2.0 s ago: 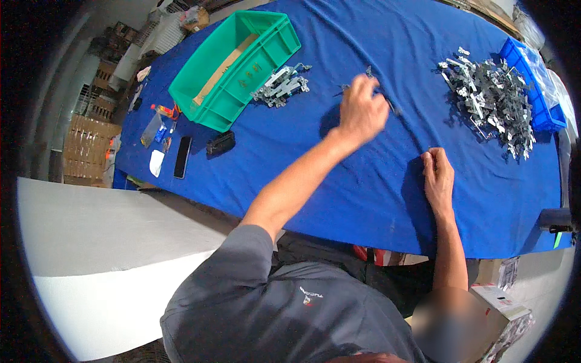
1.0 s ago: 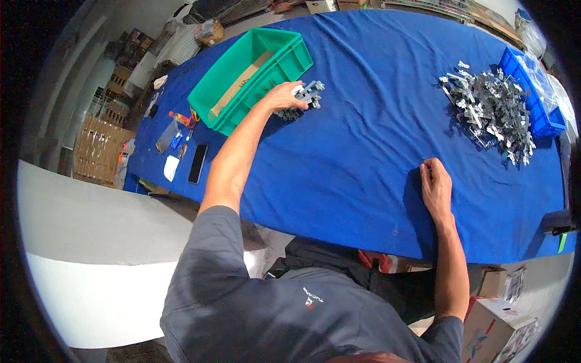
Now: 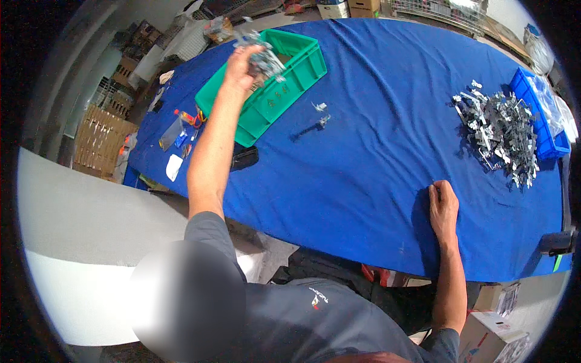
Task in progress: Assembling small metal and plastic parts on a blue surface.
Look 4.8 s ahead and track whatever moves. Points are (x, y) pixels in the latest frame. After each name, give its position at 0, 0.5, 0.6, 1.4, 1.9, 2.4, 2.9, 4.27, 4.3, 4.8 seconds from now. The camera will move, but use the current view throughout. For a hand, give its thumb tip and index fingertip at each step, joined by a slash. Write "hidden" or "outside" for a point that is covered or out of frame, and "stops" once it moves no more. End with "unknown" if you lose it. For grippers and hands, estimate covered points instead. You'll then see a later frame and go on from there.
bunch of silver metal brackets: (261, 60) (274, 66) (281, 66) hidden hidden hidden hidden hidden hidden hidden
handful of silver metal brackets: hidden hidden hidden hidden hidden (525, 120) (515, 107) (427, 142) stops
left hand: (258, 46)/(257, 43) (278, 60)/(276, 63) (279, 61)/(278, 59) (239, 68)/(239, 66) (409, 66)/(403, 46) (524, 128)/(523, 101) (500, 110)/(503, 93) (410, 117)/(404, 111) (410, 109)/(406, 102) (428, 111)/(416, 105)
right hand: (433, 187)/(435, 187) (435, 189)/(437, 190) (437, 190)/(439, 191) (420, 184)/(424, 183) (414, 190)/(418, 189) (414, 199)/(415, 196) (413, 200)/(415, 196) (418, 196)/(421, 194) stops

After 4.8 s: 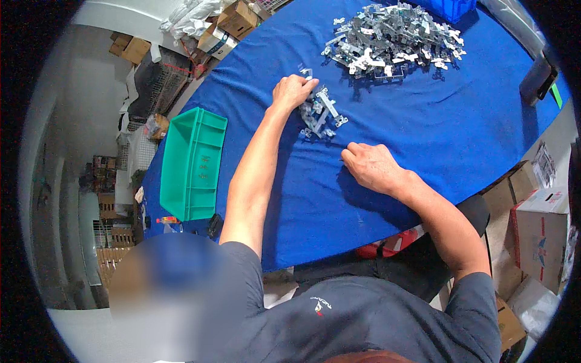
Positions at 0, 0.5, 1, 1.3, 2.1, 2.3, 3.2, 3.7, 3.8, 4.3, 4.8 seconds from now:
bent metal bracket: (307, 74) (291, 84) (291, 84) (291, 84) hidden hidden hidden hidden hidden hidden hidden
silver metal bracket with holes: (330, 106) (336, 90) (288, 128) (317, 161) (334, 154) (339, 156) (339, 156) (342, 158) (345, 160) (350, 164) (339, 156)
small thin metal pin: hidden hidden hidden (341, 148) (348, 152) (350, 151) (354, 152) (347, 149) (347, 150) (353, 147) (352, 154)
left hand: (315, 83)/(306, 85) (329, 91)/(330, 79) (287, 117)/(288, 109) (314, 146)/(318, 141) (328, 153)/(331, 144) (333, 156)/(333, 146) (336, 161)/(331, 153) (340, 161)/(337, 153) (341, 162)/(338, 155) (347, 166)/(343, 160) (335, 159)/(332, 154)
right hand: (353, 164)/(351, 159) (352, 162)/(355, 158) (349, 156)/(354, 152) (346, 156)/(349, 154) (349, 157)/(352, 156) (352, 155)/(353, 155) (353, 156)/(352, 156) (352, 150)/(348, 150) (351, 150)/(347, 151) (353, 140)/(351, 142) (353, 157)/(352, 156)

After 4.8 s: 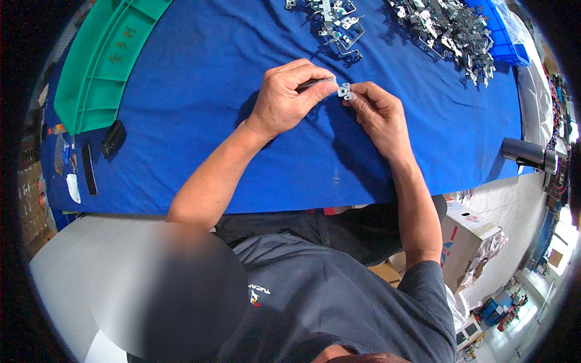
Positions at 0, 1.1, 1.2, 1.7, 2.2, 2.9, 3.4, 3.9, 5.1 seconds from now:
silver metal bracket with holes: (340, 88) (343, 93) (344, 95) (341, 88) (345, 101) (344, 94) (344, 93) (346, 100) (348, 107)
left hand: (332, 88)/(329, 80) (335, 92)/(334, 84) (336, 93)/(335, 84) (333, 88)/(330, 80) (338, 97)/(337, 89) (336, 93)/(335, 84) (335, 93)/(334, 85) (338, 96)/(337, 89) (339, 100)/(338, 92)
right hand: (350, 96)/(346, 93) (352, 96)/(346, 96) (353, 93)/(347, 93) (355, 90)/(348, 92) (355, 90)/(345, 90) (354, 92)/(346, 91) (362, 85)/(354, 90) (359, 89)/(348, 89) (354, 92)/(345, 92)

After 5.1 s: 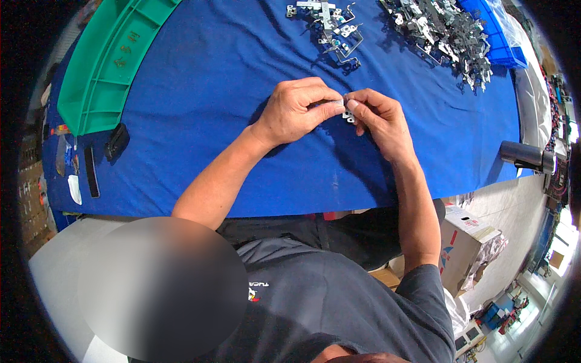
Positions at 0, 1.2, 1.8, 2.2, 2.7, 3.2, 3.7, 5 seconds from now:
silver metal bracket with holes: (347, 114) (348, 112) (344, 102) (347, 111) (336, 87) (339, 91) (341, 97) (337, 87)
small thin metal pin: (347, 102) (354, 96) (351, 100) (349, 97) (345, 101) (347, 101) (360, 92) (348, 98)
left hand: (338, 108)/(337, 100) (340, 109)/(340, 101) (337, 100)/(334, 91) (339, 107)/(338, 98) (333, 88)/(327, 79) (335, 91)/(331, 84) (335, 99)/(333, 91) (332, 87)/(328, 80)
right hand: (353, 99)/(344, 99) (357, 97)/(347, 95) (352, 104)/(346, 101) (355, 98)/(347, 99) (348, 107)/(344, 108) (350, 105)/(345, 105) (362, 91)/(357, 92) (348, 103)/(345, 103)

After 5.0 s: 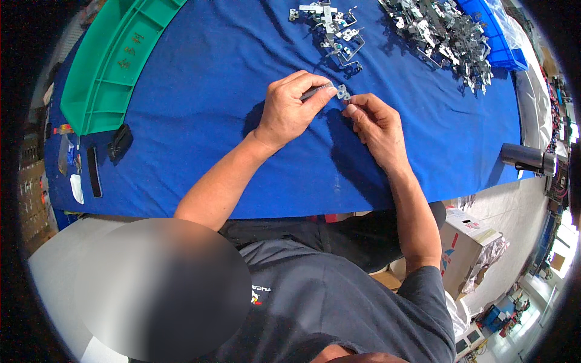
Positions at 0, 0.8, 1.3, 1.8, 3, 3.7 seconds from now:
silver metal bracket with holes: (338, 91) (339, 94) (341, 103) (335, 92) stops
left hand: (333, 91)/(329, 83) (333, 93)/(329, 85) (338, 102)/(334, 96) (328, 91)/(327, 87) (335, 93)/(330, 87) (332, 90)/(328, 83)

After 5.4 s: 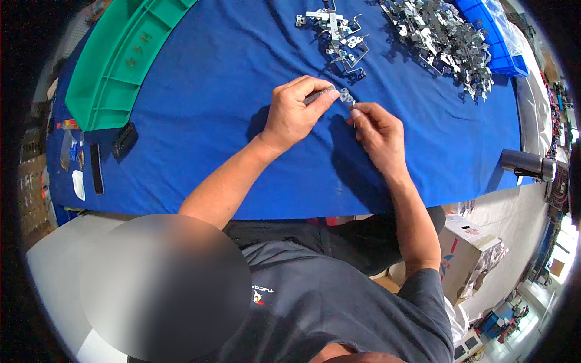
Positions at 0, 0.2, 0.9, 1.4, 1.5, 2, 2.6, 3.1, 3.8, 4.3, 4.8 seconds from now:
silver metal bracket with holes: (340, 93) (341, 94) (348, 103) (348, 86) (340, 87) (330, 88) (342, 100) (342, 106) (330, 94) (337, 102) (337, 104)
small thin metal pin: (352, 106) (349, 107) (366, 99) (368, 96) (353, 104) (361, 99) (352, 100) (352, 93) (345, 99) (349, 98) (363, 86)
left hand: (336, 96)/(333, 90) (337, 94)/(333, 87) (342, 103)/(341, 95) (324, 82)/(343, 77) (329, 81)/(342, 73) (328, 81)/(338, 82) (335, 96)/(340, 92) (336, 105)/(337, 99) (326, 92)/(327, 89) (332, 102)/(333, 96) (334, 104)/(335, 99)
right hand: (356, 111)/(353, 111) (351, 112)/(349, 110) (365, 103)/(368, 99) (369, 100)/(365, 100) (356, 106)/(352, 107) (362, 104)/(360, 103) (353, 107)/(353, 105) (355, 96)/(346, 95) (349, 105)/(343, 106) (353, 102)/(342, 98) (363, 91)/(359, 95)

